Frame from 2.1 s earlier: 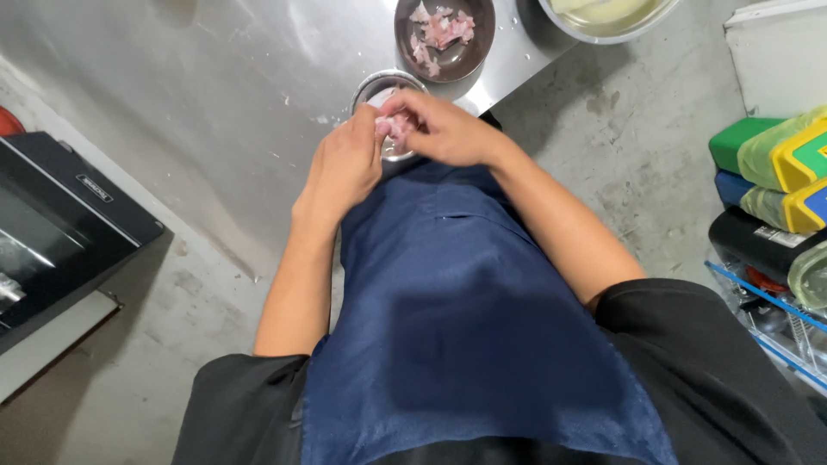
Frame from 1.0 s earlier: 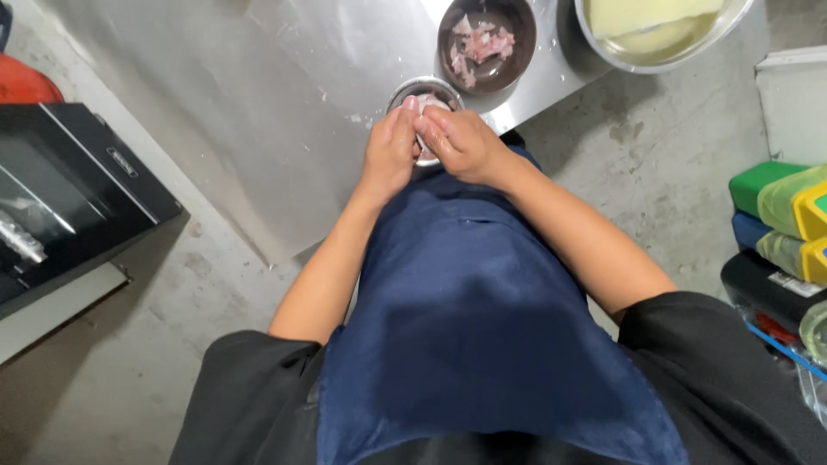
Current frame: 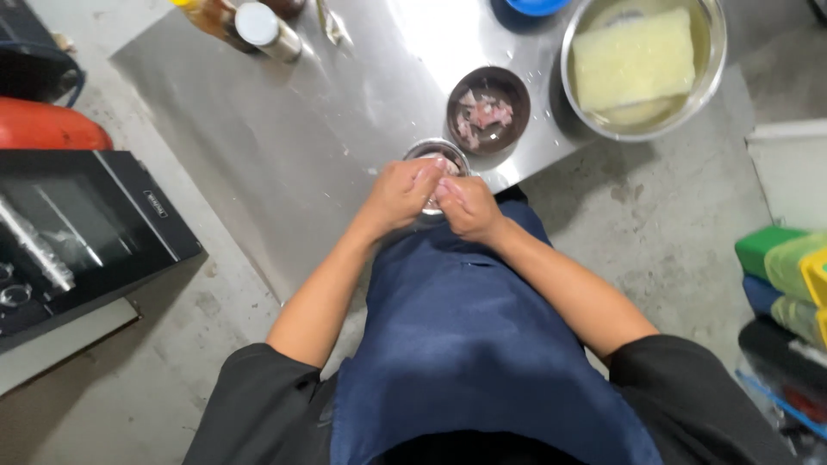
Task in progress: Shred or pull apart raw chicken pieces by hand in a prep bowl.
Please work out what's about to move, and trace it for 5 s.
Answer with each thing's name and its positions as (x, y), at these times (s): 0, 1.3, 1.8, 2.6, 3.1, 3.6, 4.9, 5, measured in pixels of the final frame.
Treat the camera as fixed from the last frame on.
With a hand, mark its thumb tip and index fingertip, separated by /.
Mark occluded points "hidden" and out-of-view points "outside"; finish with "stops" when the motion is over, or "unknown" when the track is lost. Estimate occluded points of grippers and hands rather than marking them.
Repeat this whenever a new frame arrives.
pink raw chicken piece: (441, 185) (445, 160) (438, 198) (384, 147) (425, 160) (451, 157) (441, 157) (438, 157)
left hand: (437, 168)/(434, 185) (443, 161)/(435, 171) (435, 182)/(425, 217) (367, 139)/(398, 132) (422, 175)/(423, 154) (446, 168)/(450, 159) (442, 166)/(439, 153) (440, 168)/(440, 151)
right hand: (437, 193)/(444, 208) (441, 174)/(440, 167) (437, 207)/(448, 230) (646, 104)/(615, 79) (494, 112)/(507, 118) (450, 161)/(446, 152) (453, 168)/(445, 146) (446, 168)/(443, 145)

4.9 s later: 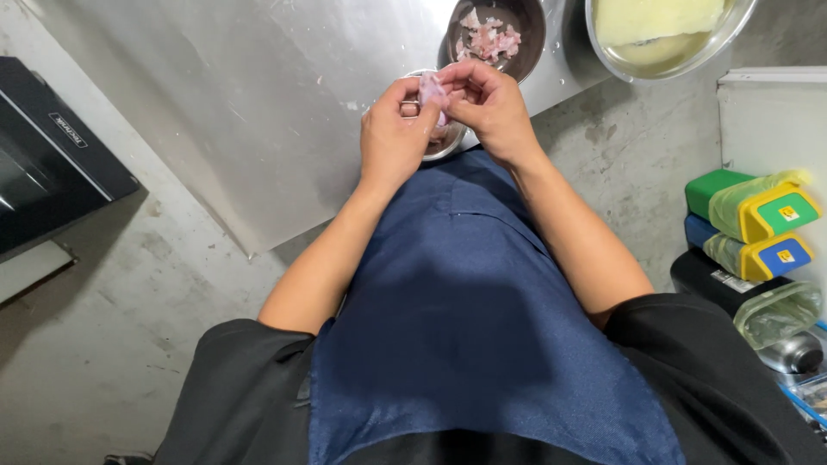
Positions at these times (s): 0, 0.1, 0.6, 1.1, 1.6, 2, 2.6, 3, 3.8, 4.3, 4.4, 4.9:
pink raw chicken piece: (433, 94) (429, 93) (412, 92) (416, 101) (414, 101) (414, 95) (409, 114) (405, 118) (405, 100) (457, 62) (452, 50) (471, 59)
left hand: (435, 106)/(430, 88) (432, 108)/(431, 87) (417, 106)/(417, 83) (414, 112)/(415, 95) (404, 111)/(416, 86) (415, 106)/(414, 88) (408, 121)/(408, 136) (400, 118)/(416, 130) (400, 98)/(395, 94) (374, 73)/(401, 94) (397, 72)/(414, 92) (413, 68)/(421, 61)
right hand: (446, 108)/(438, 79) (438, 108)/(435, 78) (429, 111)/(414, 83) (425, 119)/(415, 85) (423, 123)/(414, 88) (425, 121)/(415, 102) (416, 133)/(426, 138) (410, 121)/(423, 125) (420, 111)/(423, 115) (476, 52)/(458, 55) (473, 38)/(458, 47) (490, 65)/(485, 51)

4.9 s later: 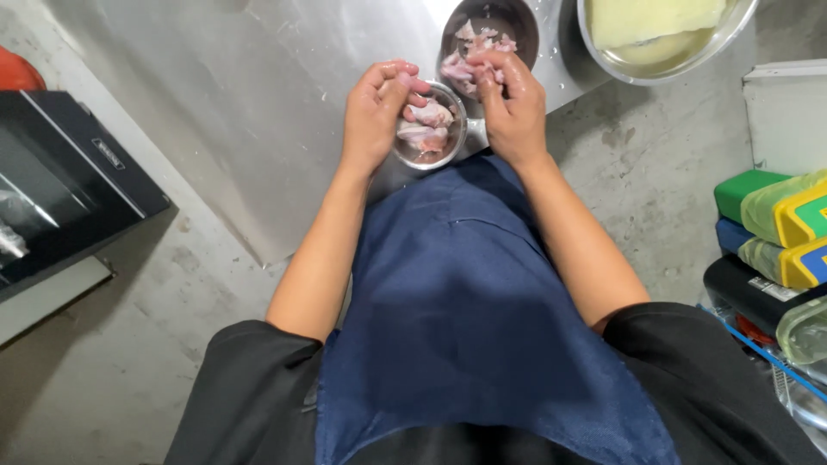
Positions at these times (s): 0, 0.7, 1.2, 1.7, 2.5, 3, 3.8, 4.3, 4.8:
pink raw chicken piece: (460, 70) (495, 96) (507, 91) (489, 87) (454, 120) (468, 123) (460, 137) (481, 132) (493, 134)
left hand: (406, 81)/(414, 73) (484, 82)/(484, 91) (489, 92)/(494, 82) (467, 71)/(478, 68) (444, 104)/(450, 118) (453, 86)/(462, 105) (464, 116)/(454, 128) (481, 103)/(476, 123) (500, 129)/(499, 125)
right hand: (479, 75)/(473, 61) (514, 111)/(512, 100) (544, 98)/(535, 93) (523, 88)/(510, 64) (466, 134)/(476, 150) (476, 145)/(477, 162) (480, 134)/(482, 169) (511, 125)/(516, 159) (524, 141)/(501, 160)

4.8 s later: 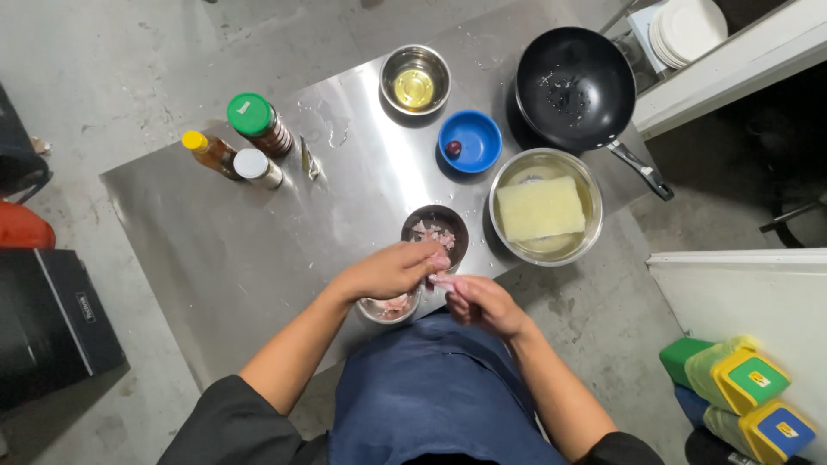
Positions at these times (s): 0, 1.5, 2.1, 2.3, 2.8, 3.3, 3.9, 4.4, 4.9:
pink raw chicken piece: (441, 274) (452, 328) (448, 270) (454, 279) (435, 279) (448, 278) (442, 278) (430, 290) (438, 294)
left hand: (442, 267)/(444, 268) (449, 318)/(441, 343) (454, 278)/(442, 260) (446, 272)/(448, 260) (438, 273)/(428, 291) (446, 261)/(436, 289) (440, 270)/(427, 290) (428, 280)/(420, 301) (429, 281)/(444, 296)
right hand: (462, 281)/(449, 293) (466, 338)/(479, 337) (454, 271)/(462, 292) (450, 267)/(458, 285) (441, 278)/(449, 295) (460, 289)/(454, 299) (436, 287)/(436, 282) (434, 286)/(444, 307) (447, 284)/(467, 314)

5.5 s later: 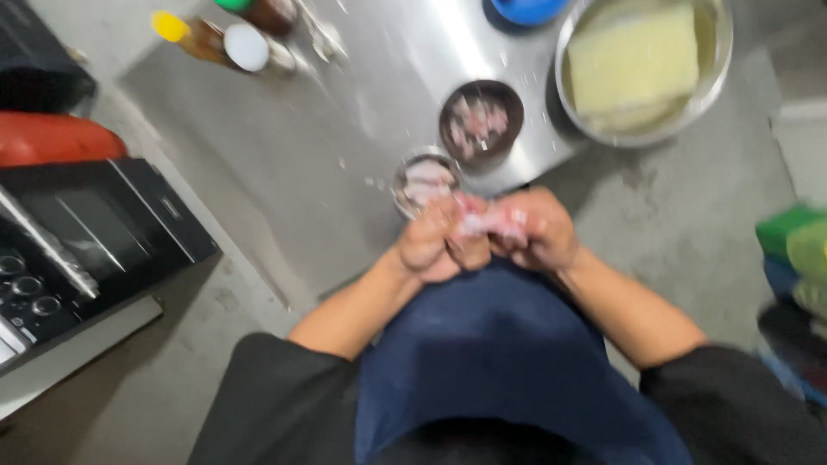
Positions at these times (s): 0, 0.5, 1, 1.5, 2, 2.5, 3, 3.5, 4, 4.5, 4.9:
pink raw chicken piece: (483, 223) (420, 189) (459, 161) (463, 174) (459, 197) (468, 192) (484, 178) (489, 142) (490, 138) stops
left hand: (455, 199)/(460, 232) (423, 194)/(417, 211) (454, 172)/(461, 151) (456, 176)/(457, 173) (456, 198)/(448, 207) (463, 181)/(462, 203) (472, 168)/(473, 190) (423, 188)/(439, 174) (416, 207)/(427, 198) (435, 190)/(432, 182) (443, 206)/(435, 184)
right hand: (515, 215)/(520, 246) (620, 148)/(629, 171) (496, 131)/(495, 109) (463, 180)/(472, 170) (461, 204)/(473, 204) (472, 193)/(479, 202) (502, 171)/(501, 183) (501, 150)/(490, 130) (488, 156)/(480, 130) (449, 191)/(451, 184) (452, 199)/(447, 181)

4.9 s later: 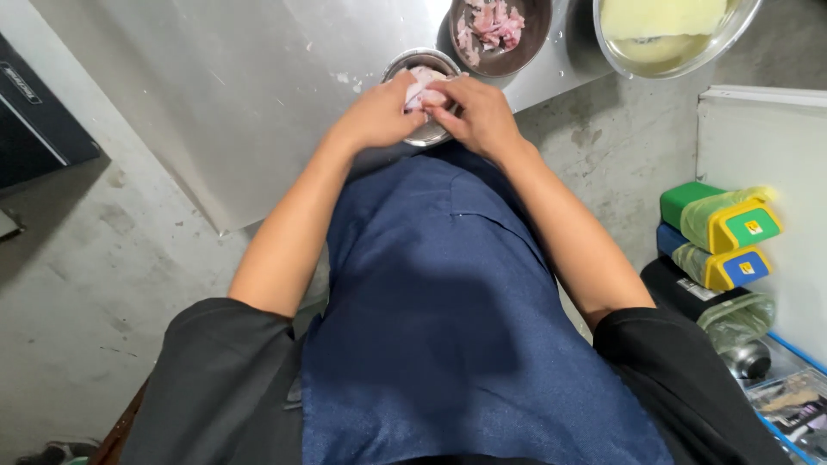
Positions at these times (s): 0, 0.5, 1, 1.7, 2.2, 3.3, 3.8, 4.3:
pale raw chicken wing: (423, 88) (424, 85) (424, 94) (475, 74) (479, 72) (489, 73) (480, 73) (413, 59)
left hand: (417, 116)/(409, 85) (417, 106)/(425, 95) (410, 100)/(411, 74) (448, 74)/(445, 75) (448, 77)/(449, 74) (458, 66)/(457, 70) (458, 74)/(456, 70) (389, 58)/(409, 23)
right hand: (434, 110)/(433, 86) (433, 108)/(439, 86) (433, 109)/(431, 90) (450, 94)/(472, 83) (453, 90)/(468, 87) (459, 92)/(454, 88) (463, 97)/(471, 100) (546, 38)/(554, 40)

